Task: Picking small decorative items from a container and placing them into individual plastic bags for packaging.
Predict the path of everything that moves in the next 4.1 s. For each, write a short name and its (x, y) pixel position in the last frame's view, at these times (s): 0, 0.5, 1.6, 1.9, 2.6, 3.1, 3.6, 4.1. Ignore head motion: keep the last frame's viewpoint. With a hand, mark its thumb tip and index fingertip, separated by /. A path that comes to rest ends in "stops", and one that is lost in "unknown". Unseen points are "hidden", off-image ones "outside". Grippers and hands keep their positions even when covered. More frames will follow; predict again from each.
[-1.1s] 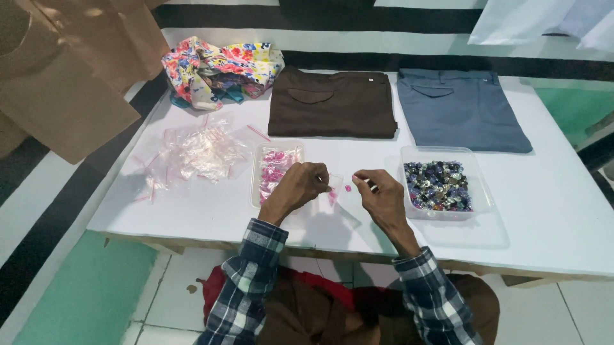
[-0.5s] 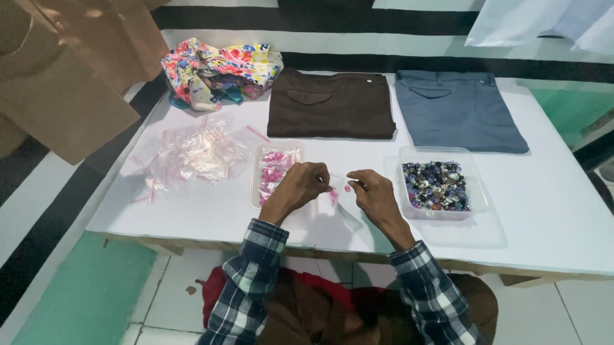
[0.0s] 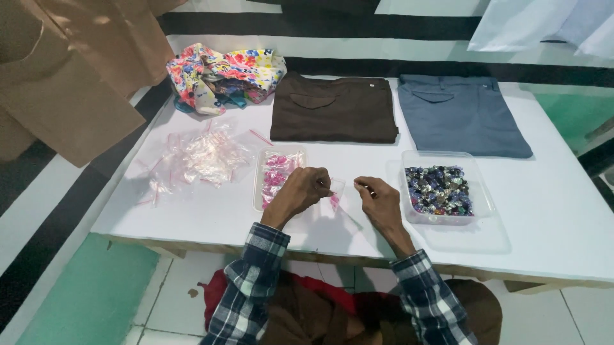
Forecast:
small clear zip bag of pink beads: (335, 197) (338, 200) (354, 208) (357, 208) (353, 206) (347, 199) (343, 200) (345, 204)
left hand: (328, 194)/(331, 191) (333, 193)/(334, 190) (366, 206)/(350, 172) (364, 202)/(361, 191) (360, 193)/(361, 189) (345, 183)/(342, 180) (342, 185)/(340, 181) (350, 193)/(349, 189)
right hand: (356, 186)/(356, 180) (342, 197)/(340, 186) (369, 197)/(366, 191) (366, 198)/(362, 193) (364, 200)/(362, 184) (353, 215)/(354, 199) (345, 218)/(348, 200) (351, 203)/(349, 194)

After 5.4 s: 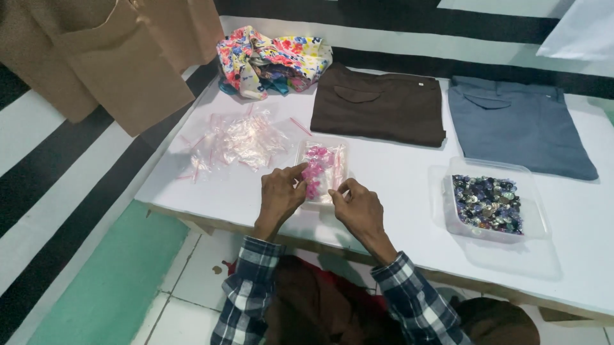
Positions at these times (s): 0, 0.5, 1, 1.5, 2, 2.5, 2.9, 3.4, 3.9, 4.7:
left hand: (306, 183)/(309, 166) (311, 187)/(315, 181) (312, 186)/(314, 181) (313, 183)/(318, 179) (322, 190)/(320, 183) (327, 179)/(327, 162) (325, 180)/(326, 162) (325, 181)/(326, 162) (325, 182)/(326, 162) (336, 182)/(335, 154)
right hand: (332, 192)/(340, 193) (327, 200)/(325, 187) (324, 203)/(324, 189) (324, 203)/(327, 187) (319, 210)/(325, 183) (315, 217)/(329, 171) (316, 215)/(328, 172) (313, 215)/(327, 173) (317, 216)/(327, 174) (326, 222)/(333, 168)

